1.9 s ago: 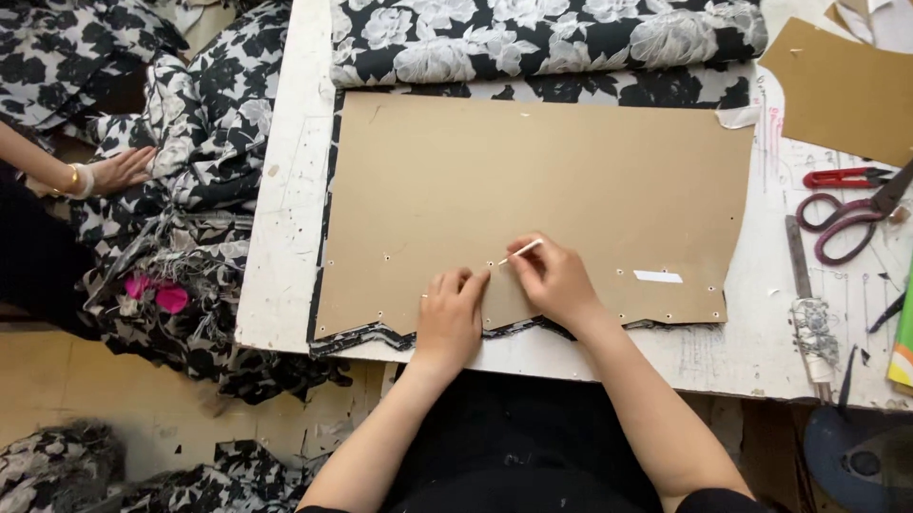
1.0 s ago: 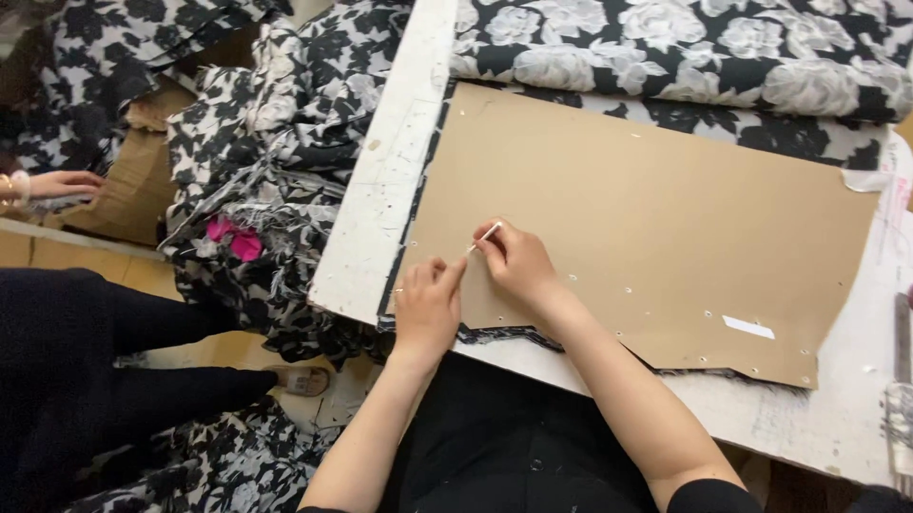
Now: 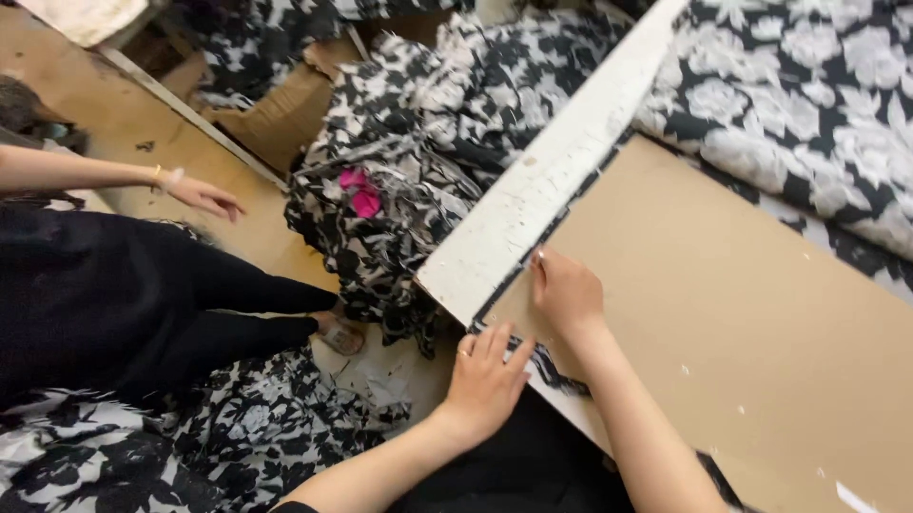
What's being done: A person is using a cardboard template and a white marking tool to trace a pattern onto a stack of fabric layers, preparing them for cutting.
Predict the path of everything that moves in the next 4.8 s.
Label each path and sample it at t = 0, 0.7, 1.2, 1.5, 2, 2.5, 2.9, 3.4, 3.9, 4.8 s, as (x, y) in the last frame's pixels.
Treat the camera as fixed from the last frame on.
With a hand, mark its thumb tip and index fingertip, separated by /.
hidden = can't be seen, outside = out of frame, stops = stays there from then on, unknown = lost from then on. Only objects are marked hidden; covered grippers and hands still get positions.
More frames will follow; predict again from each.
thin white marking tool: (541, 256) (541, 280) (502, 310) (570, 304) (562, 333) (621, 376) (669, 387) (668, 422) (759, 465) outside
left hand: (523, 368)/(528, 337) (528, 383)/(532, 341) (530, 380)/(523, 346) (533, 400)/(534, 347) (534, 407)/(544, 348) (583, 437)/(584, 386) (588, 440)/(587, 390) (633, 478)/(641, 428) outside/(690, 459) outside/(739, 484)
right hand: (539, 265)/(536, 269) (537, 286)/(532, 280) (504, 313)/(495, 318) (551, 311)/(550, 304) (557, 342)/(556, 338) (612, 381)/(608, 374) (644, 388)/(644, 388) (658, 421)/(660, 422) (743, 468)/(743, 456) outside/(834, 506)

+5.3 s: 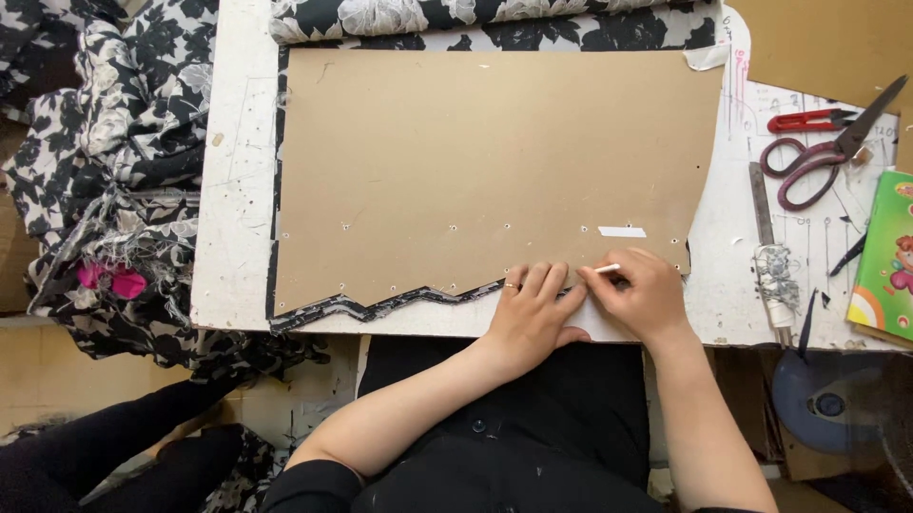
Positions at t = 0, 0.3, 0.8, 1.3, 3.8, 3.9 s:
thin white marking tool: (602, 269) (670, 265) (717, 263) (708, 273) hidden hidden
black and white floral fabric layers: (492, 14) (492, 14) (492, 14) (492, 14) outside (440, 19)
left hand: (588, 341)/(582, 287) (609, 341)/(606, 284) (636, 337)/(627, 281) (666, 338)/(669, 276) outside (395, 53)/outside
right hand: (588, 273)/(597, 275) (658, 267)/(657, 260) (687, 262)/(686, 263) (688, 274)/(683, 270) unknown

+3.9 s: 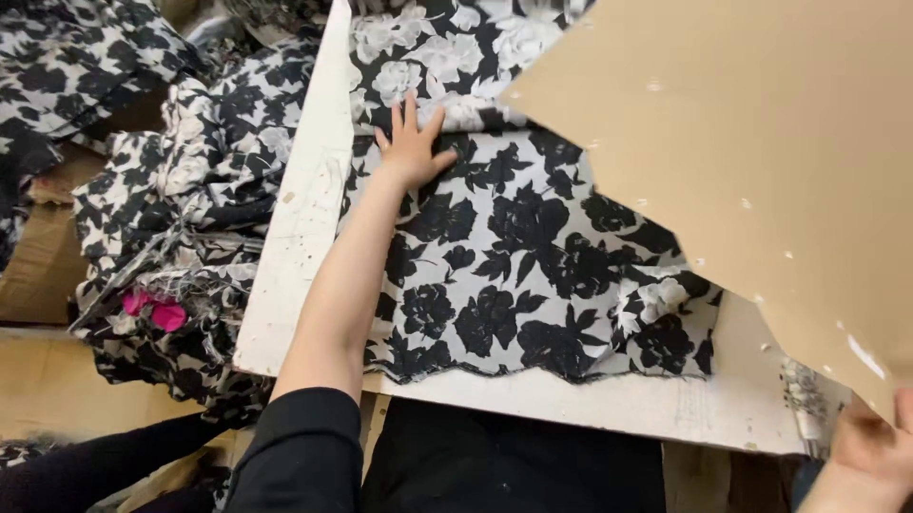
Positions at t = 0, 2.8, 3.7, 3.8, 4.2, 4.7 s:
black and white floral fabric layers: (492, 111) (534, 120) stops
left hand: (456, 141)/(437, 90) (333, 348)/(338, 341) (324, 358)/(340, 341) (325, 358)/(341, 340) (329, 353)/(334, 341) (328, 350)/(332, 340)

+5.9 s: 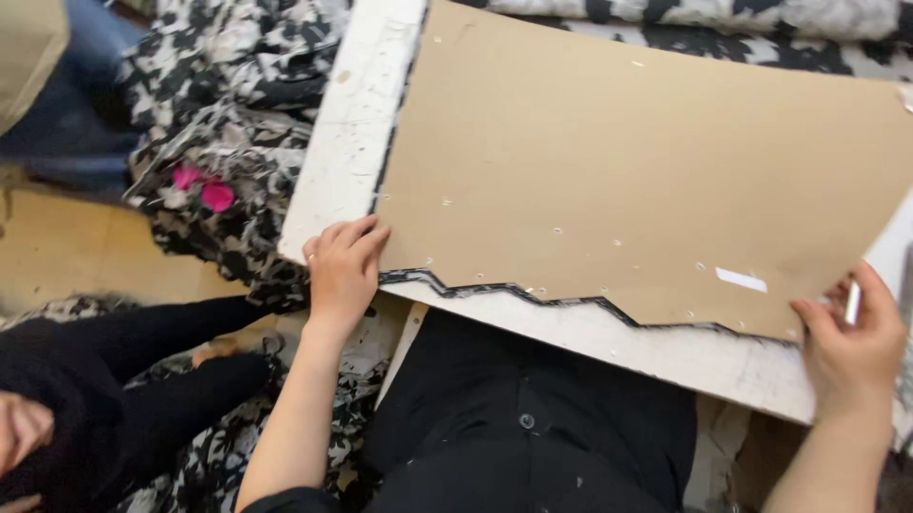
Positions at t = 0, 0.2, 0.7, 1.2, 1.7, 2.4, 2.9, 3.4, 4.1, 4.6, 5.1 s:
thin white marking tool: (853, 302) (852, 304) (849, 308) (827, 308) (806, 297) (877, 306) (898, 349) (855, 259) (823, 222) (867, 321) (815, 340)
left hand: (381, 246)/(393, 234) (395, 254)/(394, 232) (417, 265)/(385, 233) (420, 261)/(390, 230) (411, 256)/(384, 232) (451, 246)/(428, 226) (540, 234)/(541, 190) (118, 84)/(40, 70) (87, 95)/(31, 94) (649, 286)/(669, 270) (737, 372)/(759, 335)
right hand: (799, 301)/(841, 265) (798, 298)/(849, 259) (799, 304)/(848, 261) (788, 311)/(856, 273) (771, 279)/(812, 255) (894, 310)/(878, 294) (881, 330)/(881, 329) (869, 265)/(864, 251) (813, 216)/(814, 200) (856, 319)/(856, 311) (804, 337)/(798, 332)

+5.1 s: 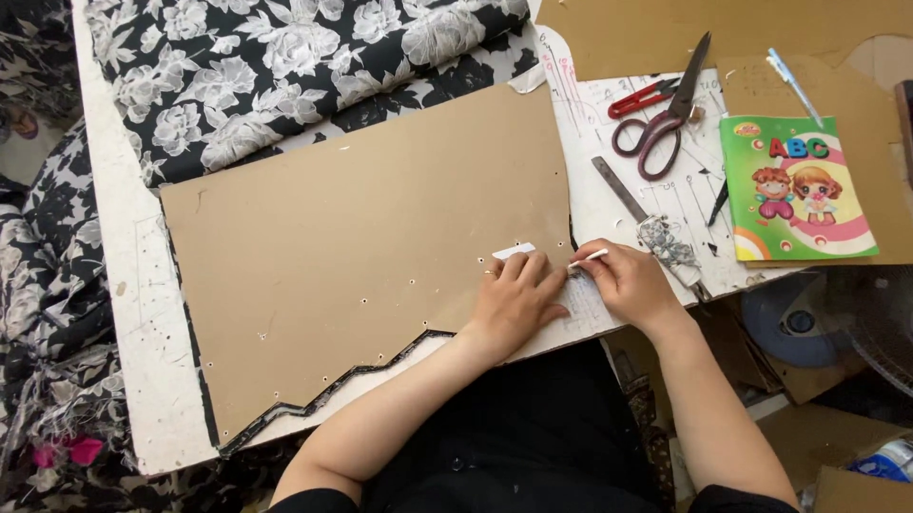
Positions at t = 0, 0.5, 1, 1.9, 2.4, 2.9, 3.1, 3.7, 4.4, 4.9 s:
thin white marking tool: (588, 258) (583, 234) (536, 233) (479, 240) (408, 273) (366, 289) (358, 286) (255, 333) (198, 363) (223, 411)
left hand: (566, 313)/(562, 276) (571, 323)/(561, 273) (562, 331)/(542, 269) (459, 316)/(476, 310) (390, 333)/(409, 308) (325, 374)/(346, 350) (319, 376)/(340, 349) (254, 413)/(267, 387) (297, 432)/(260, 413) (306, 429)/(269, 418)
right hand: (580, 261)/(576, 259) (567, 237)/(565, 238) (525, 240)/(525, 239) (464, 256)/(479, 257) (406, 284)/(411, 282) (361, 303)/(360, 301) (348, 302)/(361, 300) (260, 340)/(270, 335) (194, 381)/(205, 381) (218, 431)/(237, 418)

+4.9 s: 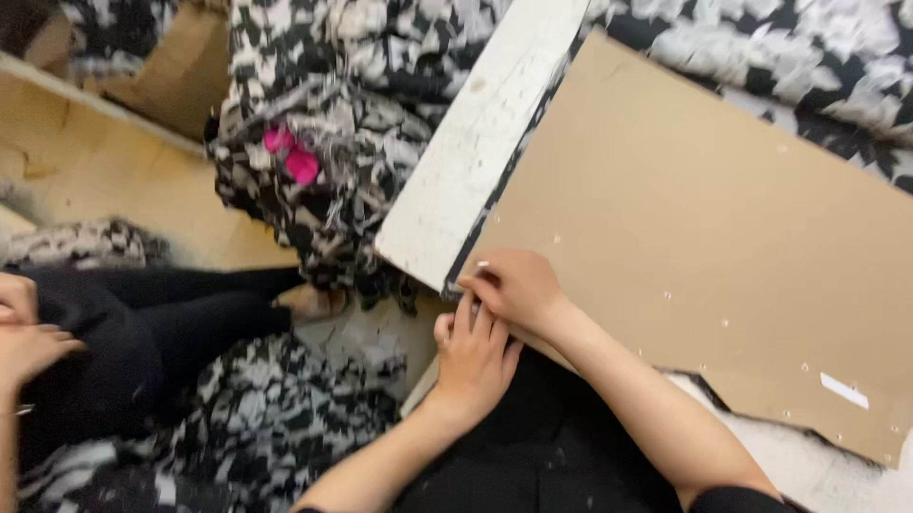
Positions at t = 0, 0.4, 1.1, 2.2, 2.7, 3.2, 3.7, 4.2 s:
thin white marking tool: (481, 266) (542, 280) (591, 317) (647, 351) (723, 351) (717, 347) (719, 350) (767, 350)
left hand: (519, 340)/(508, 307) (524, 348)/(530, 303) (537, 384)/(562, 324) (632, 278)/(640, 265) (642, 336)/(650, 314) (643, 339)/(663, 322) (639, 341)/(663, 321) (634, 346)/(656, 326)
right hand: (468, 279)/(482, 281) (535, 291)/(529, 284) (582, 326)/(577, 322) (636, 350)/(640, 355) (694, 352)/(688, 343) (692, 353)/(688, 346) (692, 352)/(689, 347) (739, 353)/(738, 340)

